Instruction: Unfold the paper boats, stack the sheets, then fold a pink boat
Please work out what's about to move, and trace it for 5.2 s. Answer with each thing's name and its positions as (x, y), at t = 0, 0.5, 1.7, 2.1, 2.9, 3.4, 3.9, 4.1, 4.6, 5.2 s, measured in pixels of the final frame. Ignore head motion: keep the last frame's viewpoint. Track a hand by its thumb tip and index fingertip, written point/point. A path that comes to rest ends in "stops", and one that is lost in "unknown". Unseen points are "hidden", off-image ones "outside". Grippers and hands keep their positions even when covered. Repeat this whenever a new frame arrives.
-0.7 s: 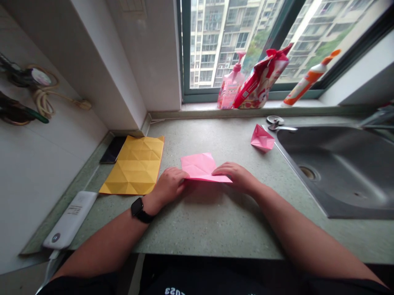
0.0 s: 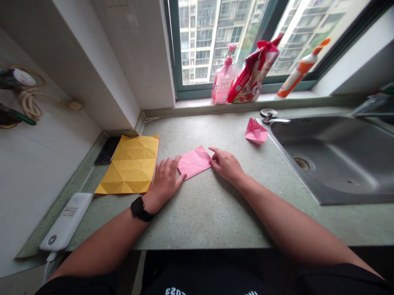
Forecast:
pink creased paper sheet: (195, 162) (195, 162) (191, 159) (191, 160) (189, 162) (189, 162) (190, 162) (189, 161) (191, 164) (180, 158)
left hand: (184, 174)/(182, 157) (189, 178)/(194, 169) (193, 184)/(198, 171) (196, 185)/(197, 169) (186, 195)/(190, 184) (185, 194)/(189, 184) (176, 172)/(178, 169) (172, 170)/(172, 161) (180, 172)/(184, 169) (171, 170)/(179, 161)
right hand: (211, 161)/(207, 150) (206, 174)/(199, 167) (211, 161)/(206, 156) (203, 170)/(198, 166) (196, 183)/(190, 179) (209, 163)/(203, 161) (214, 158)/(208, 152) (208, 167)/(202, 164) (206, 173)/(200, 168) (212, 165)/(206, 150)

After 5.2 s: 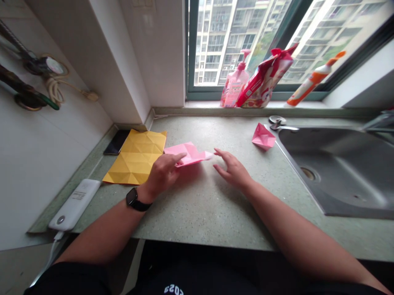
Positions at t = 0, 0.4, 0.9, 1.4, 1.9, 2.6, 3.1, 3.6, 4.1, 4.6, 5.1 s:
pink creased paper sheet: (187, 154) (190, 160) (196, 160) stops
left hand: (178, 166)/(186, 157) (182, 175)/(186, 176) (190, 175)/(190, 177) (193, 182)/(196, 183) (195, 186)/(201, 184) (197, 188)/(203, 180) (197, 190)/(204, 182) (195, 190)/(202, 186) stops
right hand: (217, 165)/(212, 149) (214, 173)/(207, 158) (214, 168)/(210, 171) (218, 165)/(212, 164) (215, 163)/(214, 162) (207, 172)/(203, 172) (208, 179)/(203, 179) (206, 181)/(201, 181) (219, 165)/(217, 167) (222, 160)/(216, 154) (216, 168)/(213, 168)

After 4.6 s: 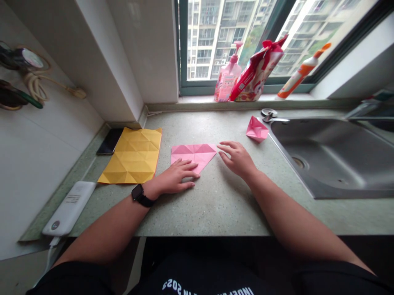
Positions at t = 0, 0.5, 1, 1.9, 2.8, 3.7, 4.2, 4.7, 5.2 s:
left hand: (194, 185)/(199, 179) (193, 185)/(200, 179) (192, 185)/(200, 172) (175, 163)/(184, 155) (183, 170)/(192, 171) (188, 167)/(188, 153) (192, 175)/(195, 175) (195, 184)/(202, 178) (191, 183)/(194, 176)
right hand: (218, 154)/(213, 149) (213, 162)/(210, 162) (209, 165)/(202, 164) (208, 167)/(204, 167) (208, 169)/(204, 169) (206, 176)/(199, 174) (207, 176)/(199, 174) (204, 176)/(197, 173) (202, 177)/(196, 173)

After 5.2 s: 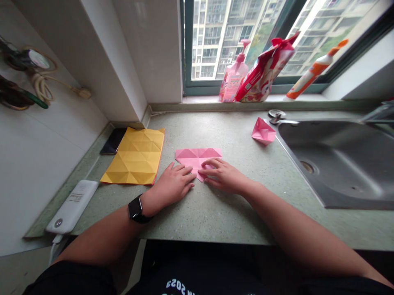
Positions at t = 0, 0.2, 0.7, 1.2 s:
left hand: (193, 185)/(196, 178) (189, 182)/(190, 174) (184, 173)/(182, 166) (199, 188)/(201, 184)

